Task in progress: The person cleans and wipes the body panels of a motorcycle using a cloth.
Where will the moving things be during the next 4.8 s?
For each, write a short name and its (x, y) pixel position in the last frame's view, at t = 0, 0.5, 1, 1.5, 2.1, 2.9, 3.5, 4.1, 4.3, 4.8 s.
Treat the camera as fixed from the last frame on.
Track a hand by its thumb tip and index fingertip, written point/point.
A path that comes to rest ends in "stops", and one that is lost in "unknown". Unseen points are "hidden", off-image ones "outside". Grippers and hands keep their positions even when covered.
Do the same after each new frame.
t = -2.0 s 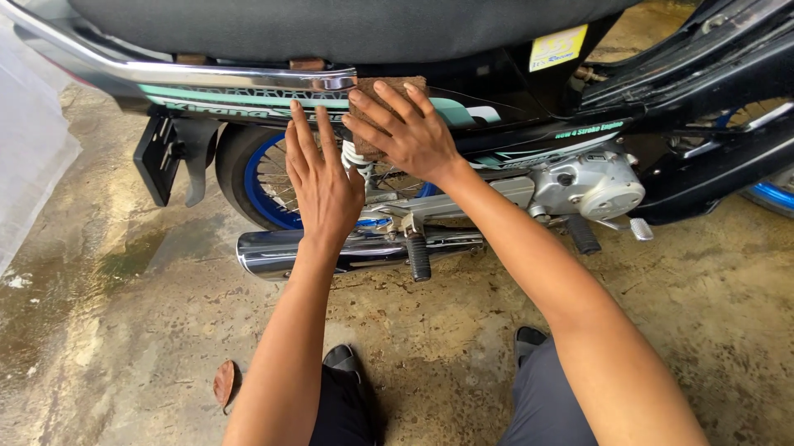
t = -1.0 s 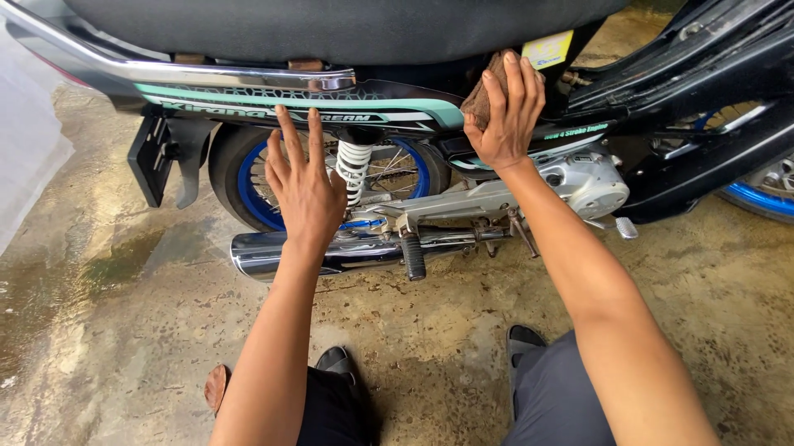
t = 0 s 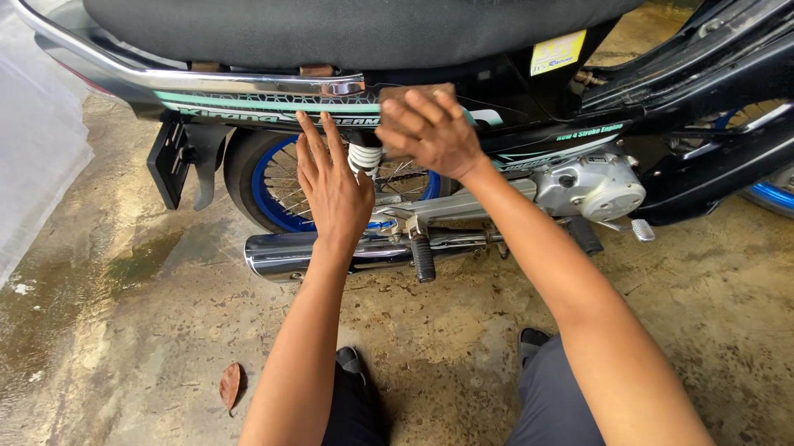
brown cloth: (417, 119) (475, 105) (386, 128) (356, 129) (479, 104) (354, 124) (437, 103) (467, 104) (438, 109) (406, 112)
left hand: (350, 175)/(321, 115) (349, 182)/(328, 114) (328, 176)/(311, 121) (329, 162)/(304, 114) (367, 175)/(352, 112) (319, 181)/(293, 117) (357, 171)/(342, 104) (360, 177)/(343, 111) stops
right hand: (392, 134)/(372, 125) (432, 127)/(439, 104) (355, 139)/(336, 127) (336, 146)/(315, 132) (446, 122)/(443, 103) (332, 139)/(310, 125) (407, 129)/(394, 109) (421, 127)/(432, 96) (394, 129)/(397, 102) (390, 122)/(365, 112)

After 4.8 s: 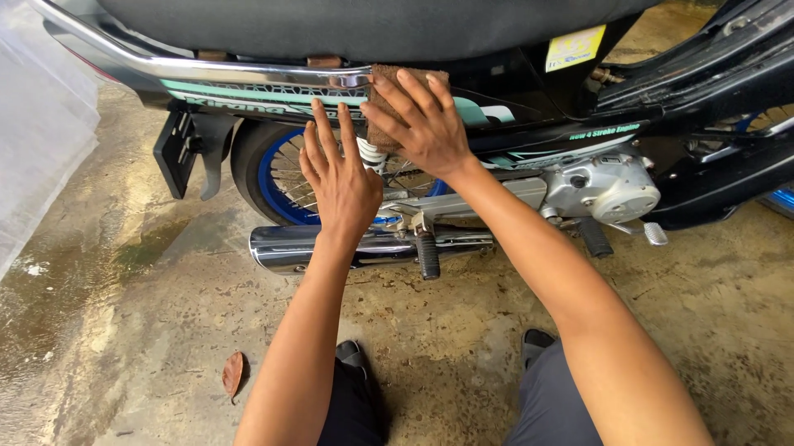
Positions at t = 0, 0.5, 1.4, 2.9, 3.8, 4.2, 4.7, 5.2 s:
brown cloth: (407, 107) (502, 95) (392, 110) (407, 109) (523, 86) (466, 108) (401, 117) (514, 97)
left hand: (357, 176)/(339, 107) (361, 175)/(340, 109) (358, 174)/(333, 109) (357, 180)/(341, 110) (363, 171)/(365, 105) stops
right hand: (391, 116)/(365, 105) (463, 113)/(480, 76) (373, 136)/(356, 97) (410, 117)/(378, 99) (488, 97)/(513, 61) (439, 123)/(452, 91) (388, 138)/(375, 112) (471, 116)/(494, 82)

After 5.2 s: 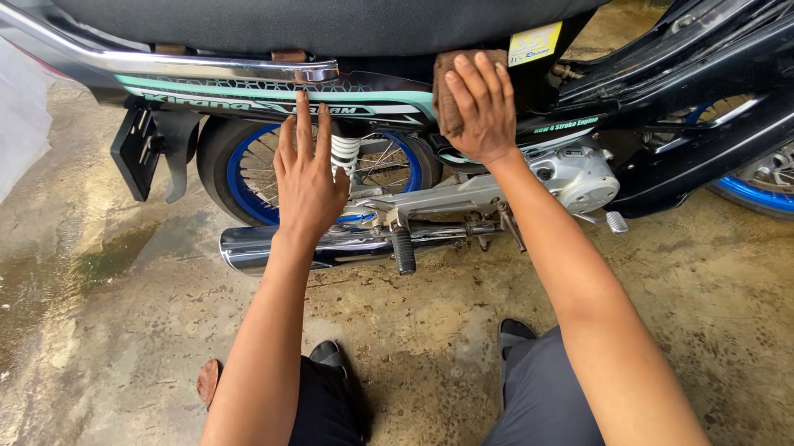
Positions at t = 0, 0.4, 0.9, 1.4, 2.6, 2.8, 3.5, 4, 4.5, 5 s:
brown cloth: (469, 92) (457, 91) (348, 129) (394, 116) (378, 127) (359, 137) (487, 125) (485, 108) (354, 110) (344, 117)
left hand: (335, 173)/(322, 108) (332, 175)/(319, 107) (323, 153)/(300, 102) (322, 166)/(312, 105) (332, 176)/(315, 107) (338, 174)/(313, 107) (337, 175)/(317, 105) (346, 173)/(319, 103) (339, 176)/(315, 108) (303, 165)/(286, 115)
right hand: (430, 111)/(448, 77) (423, 109)/(439, 71) (328, 155)/(320, 124) (387, 127)/(366, 115) (367, 137)/(356, 120) (351, 158)/(326, 143) (472, 149)/(464, 125) (459, 124)/(462, 95) (331, 133)/(318, 103) (326, 137)/(317, 116)

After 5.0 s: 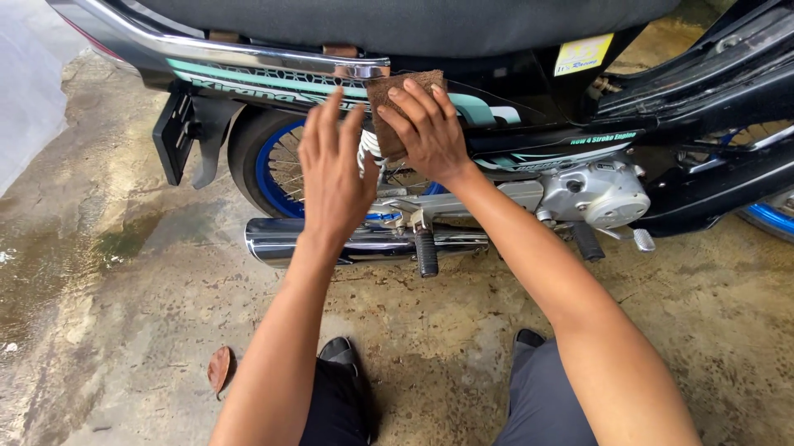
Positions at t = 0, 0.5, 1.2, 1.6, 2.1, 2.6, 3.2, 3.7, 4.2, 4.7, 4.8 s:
brown cloth: (404, 111) (415, 96) (383, 102) (279, 88) (340, 92) (363, 99) (290, 90) (389, 103) (370, 98) (297, 85) (297, 82)
left hand: (362, 156)/(355, 105) (422, 124)/(382, 81) (406, 132)/(410, 83) (321, 96)/(267, 74) (383, 108)/(347, 66) (395, 136)/(390, 92) (331, 90)/(282, 70) (427, 129)/(431, 89) (408, 119)/(400, 88) (339, 86)/(296, 62) (341, 87)/(296, 62)
right hand: (382, 130)/(380, 108) (403, 134)/(395, 89) (431, 76)/(416, 45) (415, 86)/(408, 48) (410, 87)/(411, 41) (417, 91)/(418, 45) (411, 90)/(409, 43) (408, 91)/(408, 44) stops

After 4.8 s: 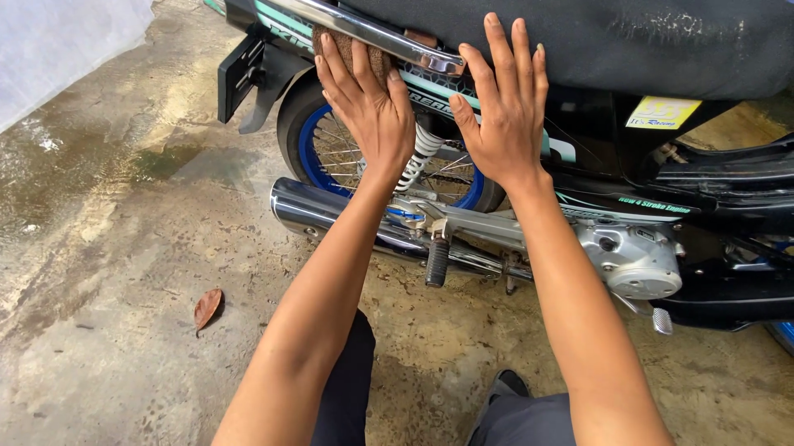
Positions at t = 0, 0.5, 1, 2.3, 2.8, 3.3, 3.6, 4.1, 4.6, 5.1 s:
brown cloth: (351, 57) (376, 84) (383, 89) (334, 59) (335, 57) (384, 83) (298, 47) (382, 84) (392, 84) (386, 80)
left hand: (392, 73)/(356, 38) (428, 125)/(380, 68) (435, 135)/(408, 84) (377, 91)/(319, 45) (385, 95)/(327, 36) (431, 134)/(383, 60) (357, 89)/(283, 31) (414, 145)/(391, 69) (428, 141)/(405, 67) (418, 127)/(399, 64)

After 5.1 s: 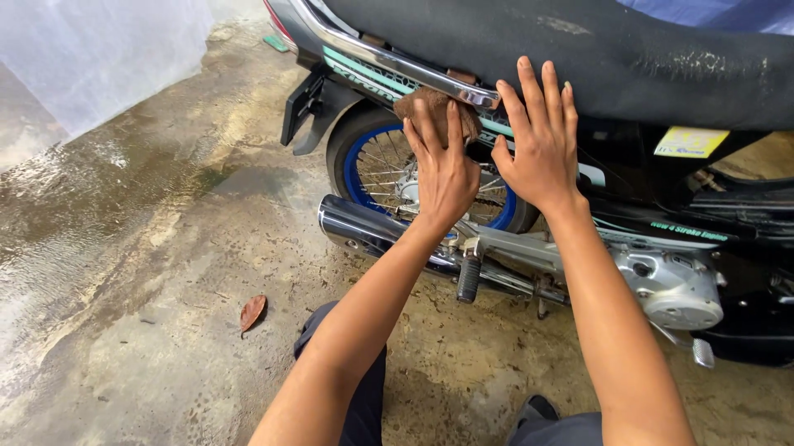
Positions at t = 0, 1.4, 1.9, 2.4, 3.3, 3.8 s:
brown cloth: (435, 115) (362, 90) (343, 77) (339, 75) (318, 67) (376, 90)
left hand: (461, 155)/(449, 102) (397, 107)/(355, 75) (368, 90)/(328, 72) (371, 98)/(325, 65) (340, 74)/(305, 66) (422, 97)/(365, 87)
right hand: (503, 139)/(501, 84) (427, 121)/(424, 70) (427, 127)/(424, 70) (441, 128)/(425, 68) (443, 130)/(427, 69) (448, 129)/(428, 71)

